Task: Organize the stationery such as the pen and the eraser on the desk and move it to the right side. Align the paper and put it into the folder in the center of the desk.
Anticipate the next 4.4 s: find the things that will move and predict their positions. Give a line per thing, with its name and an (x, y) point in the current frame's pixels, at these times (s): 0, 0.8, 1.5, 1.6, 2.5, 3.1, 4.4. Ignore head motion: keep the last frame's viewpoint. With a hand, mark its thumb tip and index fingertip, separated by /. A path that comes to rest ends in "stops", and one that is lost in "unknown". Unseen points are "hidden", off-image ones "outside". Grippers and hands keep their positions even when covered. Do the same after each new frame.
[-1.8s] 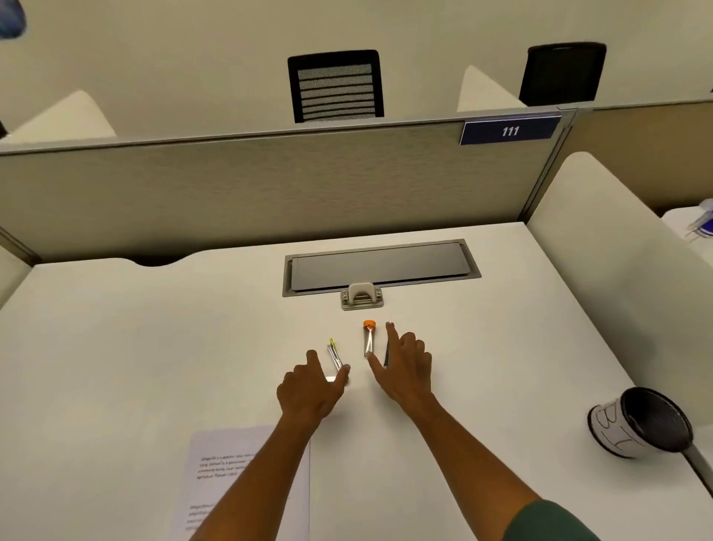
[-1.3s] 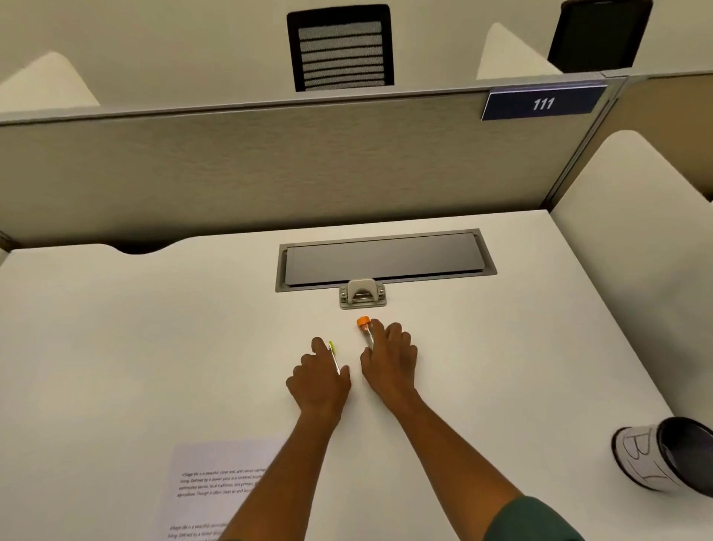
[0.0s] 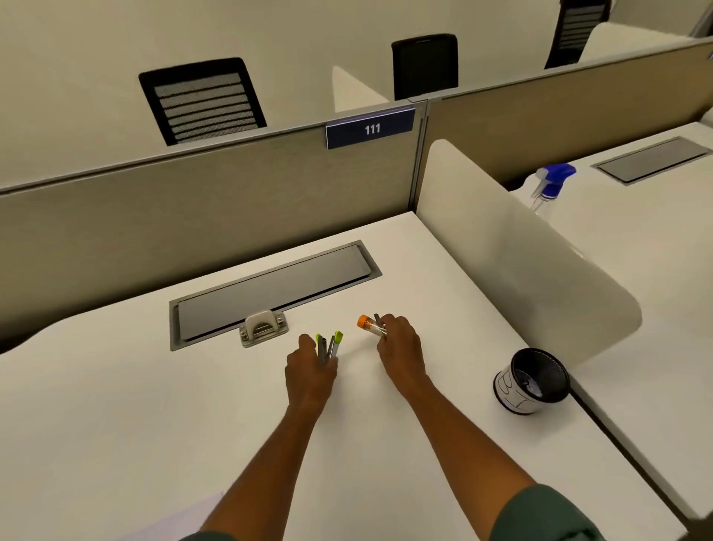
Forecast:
small silver stapler with green tips: (329, 348) (401, 306) (405, 300) stops
small tube with orange cap: (372, 326) (440, 291) (434, 292) (431, 294) (426, 307) (422, 316) (422, 316)
black pen: (379, 320) (450, 288) (446, 290) (445, 295) (442, 312) (439, 325) (439, 325)
left hand: (336, 357)/(317, 351) (406, 309)/(395, 303) (418, 294)/(392, 289) (410, 294)/(386, 289) (340, 317)/(302, 264) (106, 492)/(58, 401) outside
right hand: (384, 336)/(382, 319) (454, 306)/(452, 293) (435, 306)/(447, 297) (432, 302)/(447, 292) (382, 300)/(417, 254) (205, 423)/(259, 337) outside

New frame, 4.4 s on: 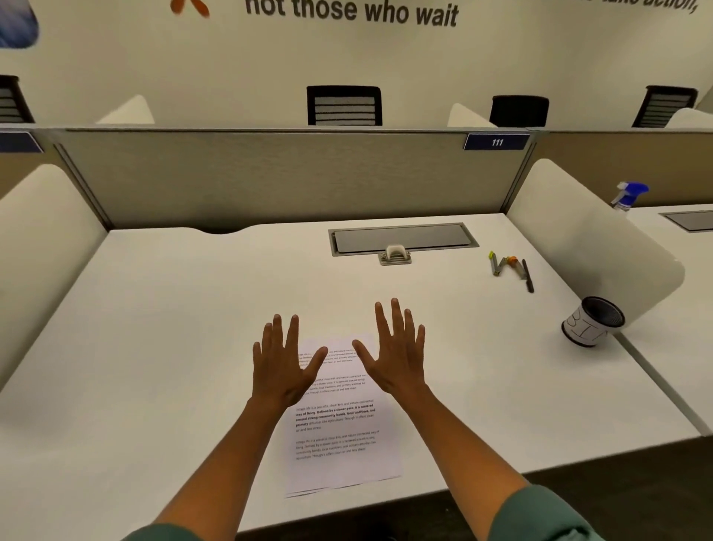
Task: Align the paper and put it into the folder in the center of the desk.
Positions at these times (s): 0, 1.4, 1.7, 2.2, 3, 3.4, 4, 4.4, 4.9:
printed paper sheets: (340, 413) (336, 408) (336, 406) (335, 408) (344, 394) (363, 380) (414, 331) (432, 313) (440, 308)
left hand: (324, 348)/(292, 316) (305, 413)/(288, 382) (319, 396)/(283, 378) (302, 410)/(290, 406) (306, 404)/(302, 399) (325, 383)/(323, 374) (375, 357)/(370, 346) (404, 344)/(384, 341) (414, 357)/(407, 347)
right hand: (356, 341)/(381, 304) (362, 402)/(380, 370) (362, 402)/(379, 372) (361, 403)/(378, 377) (383, 386)/(382, 380) (406, 379)/(408, 366) (448, 341)/(453, 333) (459, 326)/(462, 319) (453, 333)/(458, 326)

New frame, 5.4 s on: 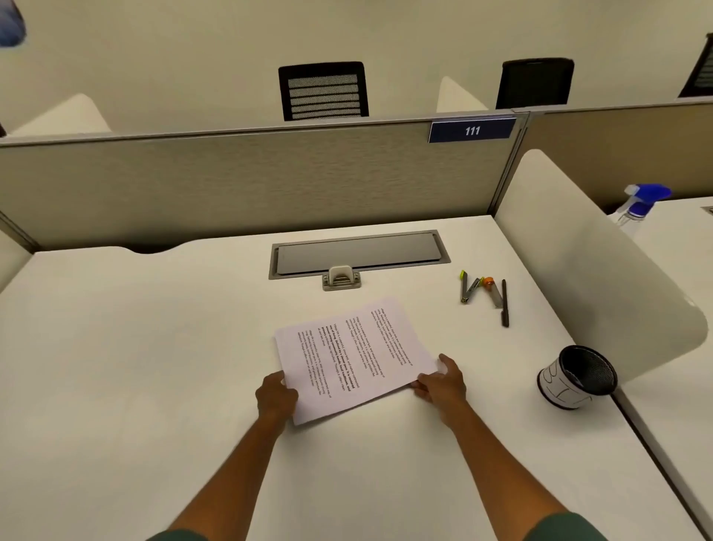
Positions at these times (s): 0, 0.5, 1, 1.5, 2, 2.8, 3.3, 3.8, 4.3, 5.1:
printed paper sheets: (353, 357) (358, 354) (350, 354) (351, 353) (351, 354) (349, 353) (351, 353) (350, 351) (351, 338) (350, 326)
left hand: (288, 395)/(283, 376) (310, 387)/(281, 370) (292, 422)/(291, 394) (292, 408)/(293, 397) (292, 410)/(293, 395) (294, 411)/(291, 389) (298, 411)/(289, 386) (283, 363)/(271, 363) (286, 350)/(278, 342) (285, 340)/(283, 337)
right hand: (420, 380)/(440, 358) (421, 379)/(431, 362) (412, 397)/(415, 372) (411, 394)/(422, 366) (413, 397)/(421, 375) (411, 395)/(418, 378) (409, 399)/(418, 377) (415, 351)/(425, 362) (415, 338)/(415, 339) (413, 331)/(414, 328)

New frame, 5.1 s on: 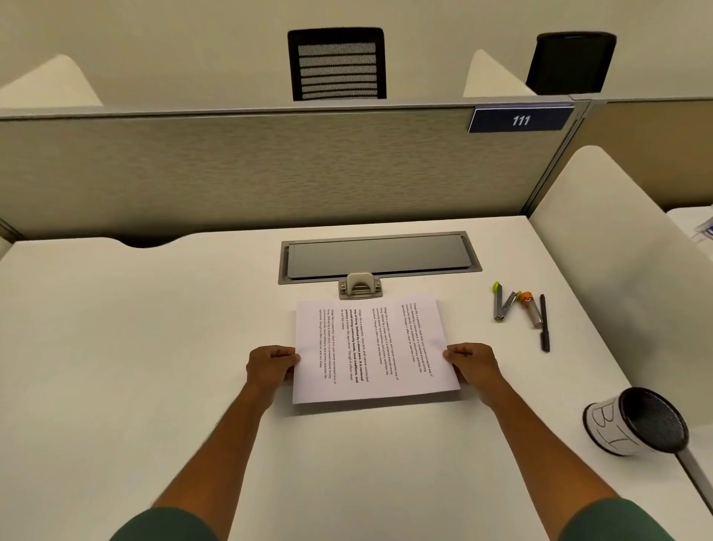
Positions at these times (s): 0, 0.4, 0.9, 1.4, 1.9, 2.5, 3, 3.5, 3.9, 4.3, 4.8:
printed paper sheets: (372, 347) (370, 342) (368, 341) (369, 333) stops
left hand: (298, 361)/(296, 357) (297, 353)/(296, 349) (296, 351)/(295, 347) (297, 342)/(297, 339) (297, 338)/(297, 333) (295, 339)/(293, 329) (295, 340)/(291, 330) (296, 340)/(293, 331) (297, 340)/(292, 331) (298, 339)/(292, 330) (295, 334)/(290, 330)
right hand: (443, 355)/(445, 352) (440, 350)/(442, 348) (438, 346)/(440, 345) (438, 339)/(438, 339) (437, 335)/(438, 333) (436, 335)/(436, 329) (436, 333)/(435, 328) (437, 333)/(437, 329) (438, 331)/(439, 328) stops

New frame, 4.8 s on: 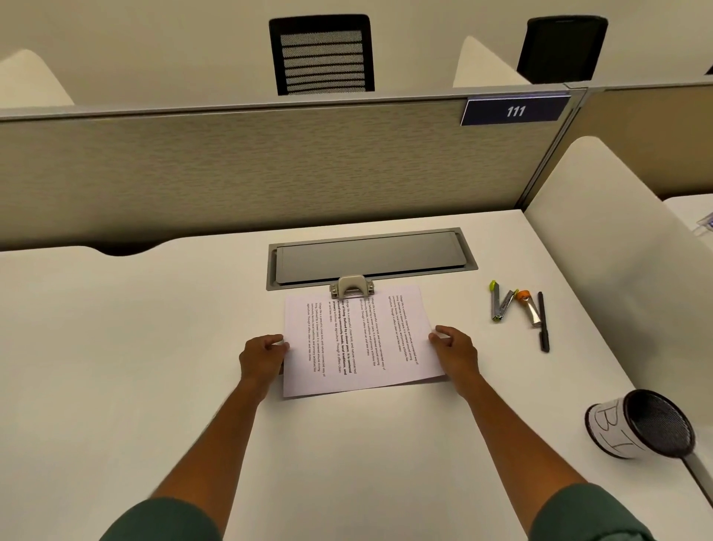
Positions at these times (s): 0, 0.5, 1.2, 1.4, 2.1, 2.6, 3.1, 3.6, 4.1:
left hand: (285, 343)/(280, 339) (308, 285)/(300, 288) (374, 253)/(357, 238) (381, 255)/(365, 237) (377, 261)/(361, 237) (374, 261)/(361, 237) (374, 262)/(361, 237) (380, 258)/(365, 232) (361, 258)/(341, 239)
right hand: (434, 334)/(438, 328) (415, 336)/(437, 318) (408, 345)/(417, 334) (403, 344)/(420, 320) (399, 344)/(418, 323) stops

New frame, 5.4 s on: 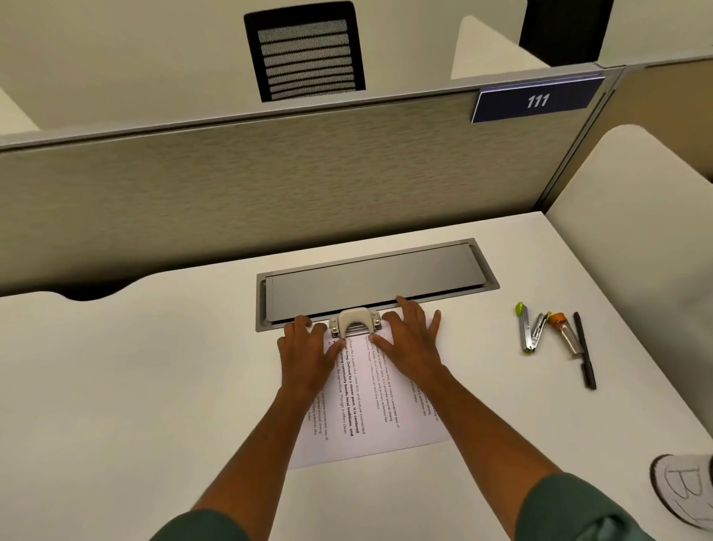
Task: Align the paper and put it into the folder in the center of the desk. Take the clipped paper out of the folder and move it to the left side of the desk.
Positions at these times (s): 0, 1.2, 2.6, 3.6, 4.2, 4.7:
printed paper sheets: (363, 390) (362, 509) outside outside outside outside
left hand: (342, 339)/(326, 330) (327, 444)/(307, 437) outside outside outside outside
right hand: (371, 334)/(384, 315) (362, 448)/(380, 433) outside outside outside outside

